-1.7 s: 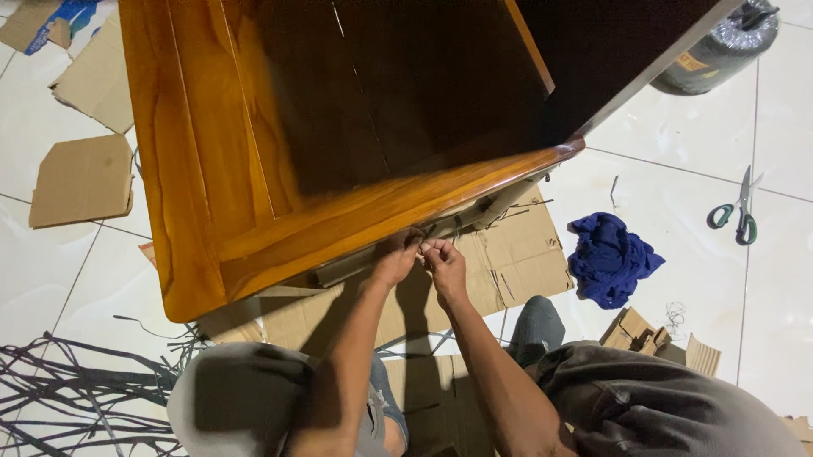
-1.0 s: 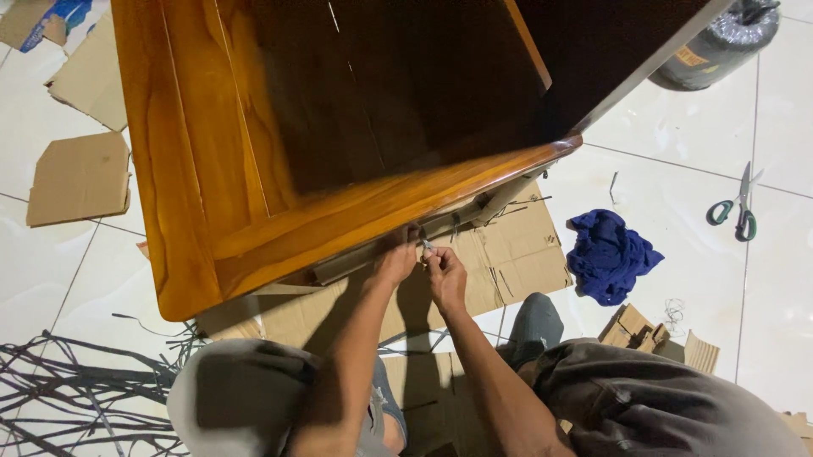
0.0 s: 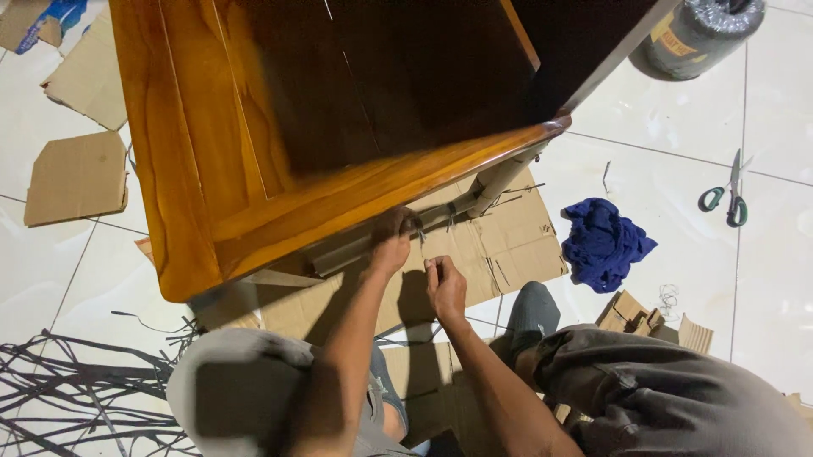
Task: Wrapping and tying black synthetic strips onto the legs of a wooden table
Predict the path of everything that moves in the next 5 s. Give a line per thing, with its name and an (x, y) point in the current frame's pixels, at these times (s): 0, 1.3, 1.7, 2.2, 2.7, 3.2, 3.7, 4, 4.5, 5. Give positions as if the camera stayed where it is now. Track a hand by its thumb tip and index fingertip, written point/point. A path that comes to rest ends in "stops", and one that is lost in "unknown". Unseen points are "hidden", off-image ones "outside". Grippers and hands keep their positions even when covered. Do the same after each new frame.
black synthetic strip: (420, 232) (390, 275) stops
black synthetic strip: hidden hidden (353, 369) (341, 377) (379, 338) (399, 331) (422, 330) (413, 292) (385, 285) (375, 285)
left hand: (403, 246)/(403, 245) (361, 334)/(357, 322) (318, 360)/(307, 355) (295, 365)/(291, 357) (378, 338)/(386, 336) (396, 347)/(394, 337) (412, 348)/(416, 345) (386, 303)/(388, 295) (367, 271)/(364, 276) (371, 276)/(363, 275)
right hand: (428, 263)/(430, 269) (392, 329)/(395, 327) (370, 353)/(377, 349) (367, 361)/(369, 358) (371, 313)/(364, 323) (392, 294)/(390, 285) (421, 281)/(420, 279) (422, 291)/(424, 292) (390, 288)/(391, 289) (367, 276)/(367, 273)

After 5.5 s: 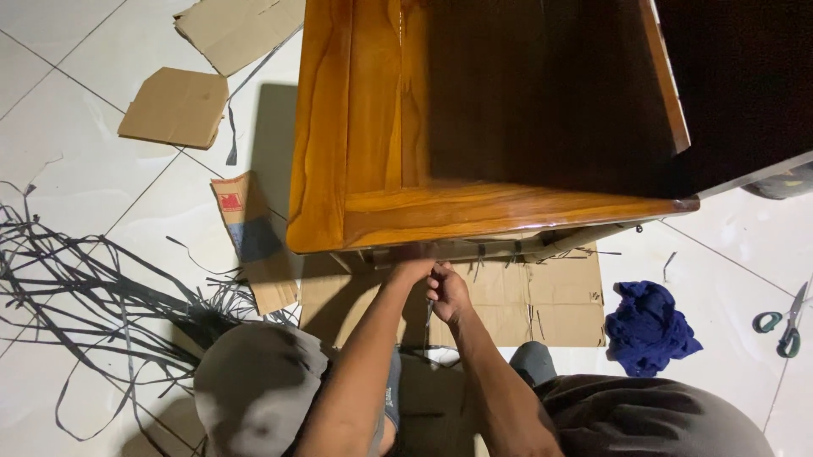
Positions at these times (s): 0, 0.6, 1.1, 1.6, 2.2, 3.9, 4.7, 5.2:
black synthetic strip: (432, 277) (432, 274) (430, 275) (435, 264) stops
left hand: (434, 260)/(428, 270) (434, 266)/(430, 267) (427, 241)/(420, 252) (426, 245)/(427, 243) (429, 261)/(442, 257) (437, 260)/(431, 265) (440, 263)/(431, 268) (426, 257)/(430, 256)
right hand: (434, 266)/(437, 262) (435, 267)/(434, 262) (432, 271)/(430, 263) (439, 271)/(432, 270) (442, 271)/(438, 277) (465, 229)/(463, 239) (442, 268)/(444, 263) (440, 266)/(438, 272)

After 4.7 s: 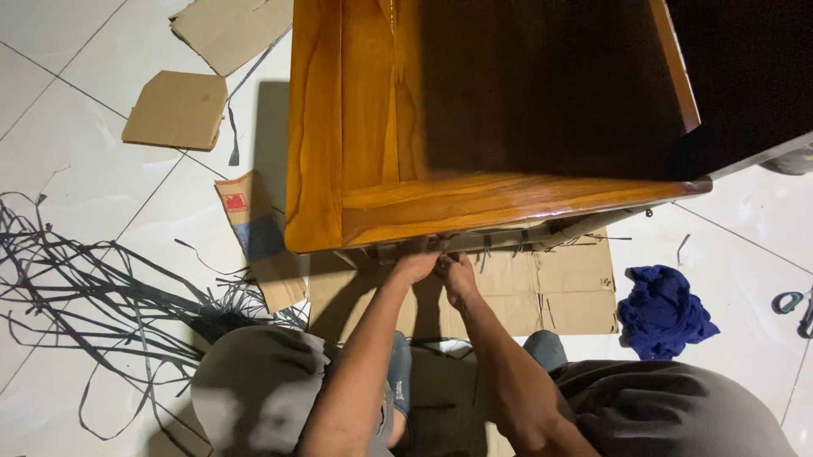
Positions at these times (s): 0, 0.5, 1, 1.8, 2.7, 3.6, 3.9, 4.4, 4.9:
black synthetic strip: (442, 254) (437, 249) (435, 247) (433, 246) (431, 245) (435, 245) (434, 244) stops
left hand: (439, 252)/(430, 258) (424, 247)/(428, 247) (420, 249)/(435, 243) (431, 247)/(420, 254) (427, 241)/(427, 234) (430, 252)/(414, 265) (428, 255)/(418, 263) (423, 237)/(427, 236) (417, 230)/(421, 226)

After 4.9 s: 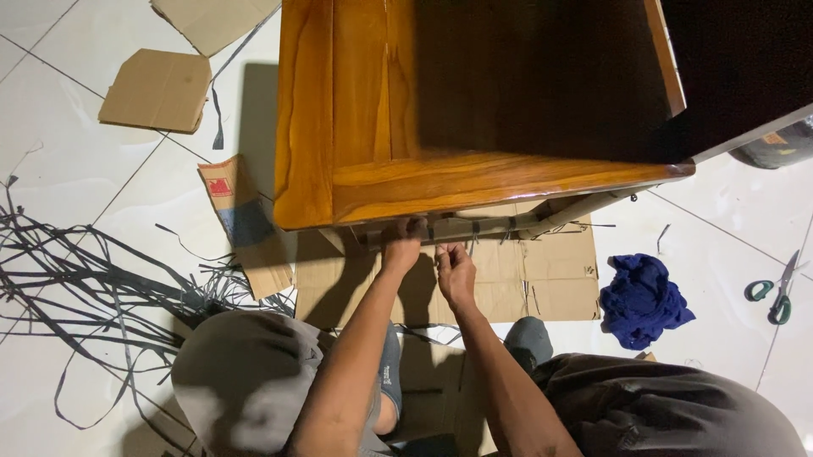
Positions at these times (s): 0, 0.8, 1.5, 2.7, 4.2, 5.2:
left hand: (417, 227)/(421, 223) (421, 233)/(419, 231) (425, 239)/(432, 229) (425, 254)/(428, 252) (433, 239)/(421, 252) (425, 235)/(424, 233)

